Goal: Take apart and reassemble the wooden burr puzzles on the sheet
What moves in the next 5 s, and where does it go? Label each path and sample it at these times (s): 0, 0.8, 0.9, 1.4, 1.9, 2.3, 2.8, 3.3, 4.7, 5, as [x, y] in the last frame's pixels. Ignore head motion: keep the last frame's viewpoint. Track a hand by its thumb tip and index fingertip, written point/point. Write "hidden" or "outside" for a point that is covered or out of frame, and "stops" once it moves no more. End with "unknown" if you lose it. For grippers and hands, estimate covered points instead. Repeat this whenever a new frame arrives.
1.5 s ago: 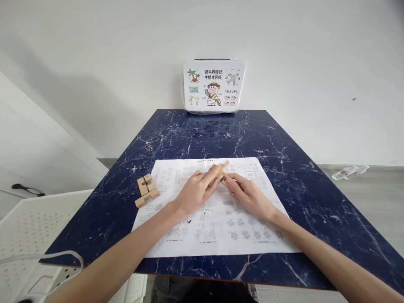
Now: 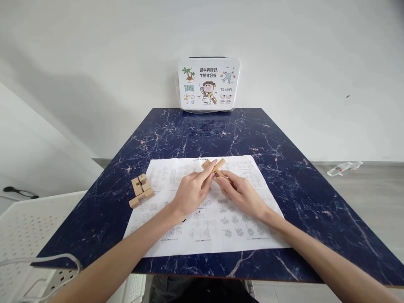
flat slotted wooden slat: [218, 165] [219, 177] [223, 180] [205, 172] [193, 163] [197, 164] [197, 162] [207, 170] [214, 184] [216, 191]
flat slotted wooden slat: [214, 170] [222, 178] [223, 181] [217, 180] [197, 174] [202, 176] [203, 173] [205, 181] [209, 194] [208, 196]
flat wooden slat marked 1: hidden [200, 186] [200, 186] [200, 186] [200, 186] [202, 187] [212, 182] [232, 167] [206, 184] [203, 189]
left hand: [213, 177]/[218, 159] [198, 163]/[207, 154] [205, 168]/[219, 165] [202, 161]/[212, 175] [188, 152]/[200, 166] [193, 155]/[205, 169] [193, 155]/[205, 166] [202, 161]/[212, 171] [211, 169]/[212, 180] [210, 172]/[217, 180]
right hand: [219, 178]/[219, 188] [226, 176]/[237, 189] [227, 179]/[242, 191] [221, 177]/[223, 194] [211, 196]/[201, 181] [212, 193]/[205, 181] [218, 183]/[220, 186] [234, 163]/[230, 170] [219, 186]/[217, 182] [217, 190]/[216, 190]

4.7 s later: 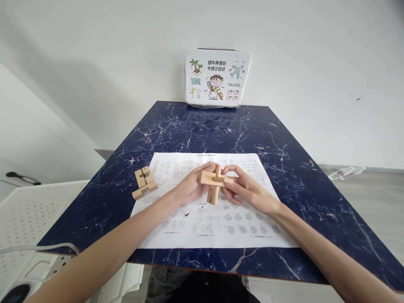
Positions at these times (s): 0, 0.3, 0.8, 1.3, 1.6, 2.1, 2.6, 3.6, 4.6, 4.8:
flat slotted wooden slat: [220, 179] [222, 187] [221, 190] [246, 152] [265, 157] stops
flat slotted wooden slat: [214, 189] [213, 191] [214, 192] [246, 147] [259, 155] stops
flat wooden slat marked 1: [213, 178] [209, 184] [208, 187] [251, 150] [261, 156] stops
notched wooden block: [145, 189] [145, 189] [145, 189] [145, 189] [145, 189] [145, 189] [148, 191] [210, 195] [226, 177] [229, 176]
notched wooden block: [140, 178] [140, 178] [140, 178] [140, 178] [140, 178] [140, 178] [144, 179] [205, 180] [197, 175] [194, 172]
notched wooden block: [148, 174] [148, 174] [148, 174] [148, 174] [148, 174] [148, 174] [152, 177] [211, 176] [212, 181] [212, 181]
left hand: [218, 163]/[218, 175] [217, 166]/[223, 175] [218, 167]/[220, 179] [198, 151]/[203, 153] [207, 157]/[210, 163] [154, 192]/[139, 165] [158, 191]/[150, 168] [200, 184]/[210, 180] [201, 180]/[205, 171] [188, 155]/[206, 176]
right hand: [225, 181]/[222, 178] [223, 186]/[221, 185] [223, 193]/[222, 202] [248, 156]/[249, 162] [247, 157]/[249, 162] [218, 182]/[219, 189] [218, 183]/[219, 190] [215, 200]/[208, 191] [225, 179]/[225, 181] [228, 174]/[225, 178]

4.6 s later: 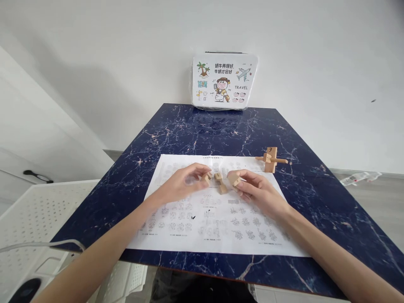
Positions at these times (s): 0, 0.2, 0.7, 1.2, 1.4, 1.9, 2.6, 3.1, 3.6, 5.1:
notched wooden block: [234, 179] [238, 178] [230, 177] [232, 173] [231, 172] [235, 171] [229, 184] [228, 195] [232, 171] [222, 186]
notched wooden block: [206, 177] [203, 174] [199, 173] [201, 172] [201, 171] stops
notched wooden block: [220, 183] [220, 183] [220, 183] [220, 183] [220, 183] [221, 181] [215, 183] [217, 185] [214, 167] [223, 195]
left hand: [209, 182]/[213, 173] [197, 157]/[214, 178] [207, 173]/[214, 171] [205, 176]/[200, 168] [208, 178]/[215, 170] [215, 184]/[214, 180] [225, 197]/[219, 189] [224, 189]/[222, 188] [209, 166]/[218, 172] [231, 210]/[229, 181]
right hand: [234, 182]/[233, 183] [236, 177]/[233, 180] [234, 185]/[229, 179] [233, 180]/[229, 175] [234, 179]/[228, 175] [239, 174]/[231, 178] [230, 183]/[226, 186] [219, 196]/[219, 192] [237, 171]/[230, 172] [228, 182]/[236, 193]

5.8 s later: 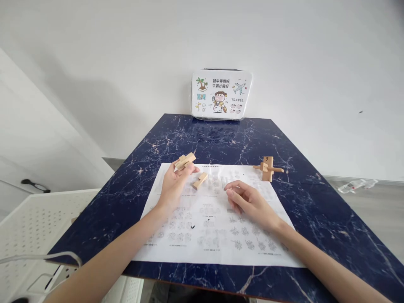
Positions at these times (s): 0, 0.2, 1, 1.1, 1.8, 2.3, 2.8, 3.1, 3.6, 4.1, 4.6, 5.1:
notched wooden block: [185, 161] [194, 166] [207, 173] [209, 174] [211, 176] [215, 183] [220, 190] [221, 193] [223, 195] [223, 195] [219, 189] [221, 199]
notched wooden block: [200, 180] [206, 185] [230, 185] [233, 182] [231, 183] [226, 192] [223, 199] [225, 202] [224, 201] [224, 201] [226, 193] [224, 202]
notched wooden block: [182, 162] [193, 169] [209, 178] [211, 180] [212, 182] [216, 190] [219, 196] [220, 199] [220, 201] [220, 202] [222, 197] [223, 197]
left hand: [194, 163]/[190, 160] [201, 169]/[201, 170] [218, 189]/[208, 167] [220, 192]/[210, 168] [221, 193]/[212, 170] [223, 202]/[216, 175] [224, 210]/[222, 181] [225, 212]/[223, 185] [225, 211]/[224, 188] [226, 212]/[226, 188] [228, 214]/[224, 182] [227, 217]/[230, 185]
right hand: [227, 191]/[225, 194] [224, 196]/[224, 194] [231, 187]/[224, 182] [238, 179]/[226, 182] [231, 187]/[230, 196] [227, 190]/[234, 209] [225, 196]/[236, 215] [226, 201]/[238, 215] [224, 199]/[237, 217] [222, 203]/[236, 221] [231, 195]/[236, 202] [231, 195]/[239, 214]

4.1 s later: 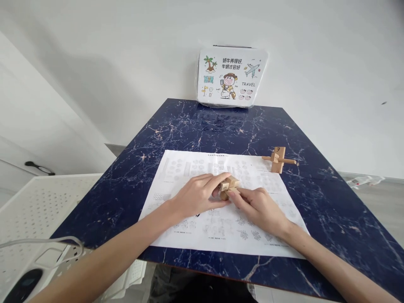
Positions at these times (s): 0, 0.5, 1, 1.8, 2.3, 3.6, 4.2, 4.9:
flat slotted wooden slat: [282, 160] [282, 160] [282, 160] [282, 160] [282, 160] [282, 160] [284, 157] [285, 151]
flat slotted wooden slat: [276, 158] [276, 158] [276, 158] [276, 158] [276, 158] [276, 158] [276, 156] [283, 151]
flat wooden slat marked 1: [278, 160] [278, 160] [278, 160] [278, 160] [278, 160] [278, 160] [278, 157] [286, 151]
notched wooden block: [229, 184] [224, 178] [226, 188] [265, 163] stops
notched wooden block: [230, 190] [232, 182] [230, 191] [268, 163] stops
notched wooden block: [225, 191] [228, 186] [229, 186] [263, 163] stops
left hand: [232, 202]/[234, 177] [235, 204]/[232, 170] [235, 206]/[239, 174] [228, 183]/[226, 171] [228, 184]/[229, 188] [222, 185]/[218, 192] [218, 181]/[214, 188] [220, 178]/[215, 184]
right hand: [229, 192]/[241, 210] [239, 184]/[243, 191] [240, 185]/[246, 204] [252, 164]/[246, 171] [243, 175]/[248, 186] [291, 151]/[294, 169] [300, 148]/[300, 156] [296, 152]/[299, 155]

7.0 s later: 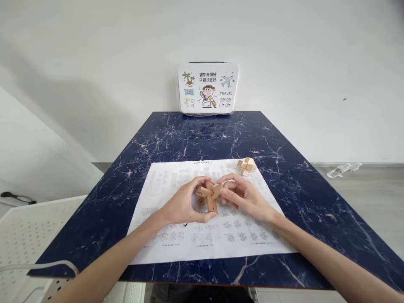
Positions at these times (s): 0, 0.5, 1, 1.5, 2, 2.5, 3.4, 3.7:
flat slotted wooden slat: [210, 194] [207, 191] [208, 188] [211, 190] [211, 195] [212, 190] [186, 176] [170, 169]
flat slotted wooden slat: [206, 193] [205, 189] [205, 193] [202, 194] [203, 195] [206, 186] [217, 176] [212, 178]
flat wooden slat marked 1: [211, 200] [208, 194] [209, 196] [211, 193] [178, 170] [177, 174] stops
left hand: [214, 216]/[213, 180] [209, 207]/[208, 177] [213, 216]/[212, 175] [213, 211]/[212, 172] [186, 179]/[180, 162] [204, 201]/[200, 165] [193, 190]/[185, 159] [185, 180]/[172, 160]
right hand: [221, 189]/[218, 185] [216, 198]/[219, 201] [219, 196]/[218, 199] [218, 201]/[218, 205] [218, 198]/[223, 204] [217, 192]/[224, 201] [224, 181]/[230, 190] [222, 181]/[224, 186]

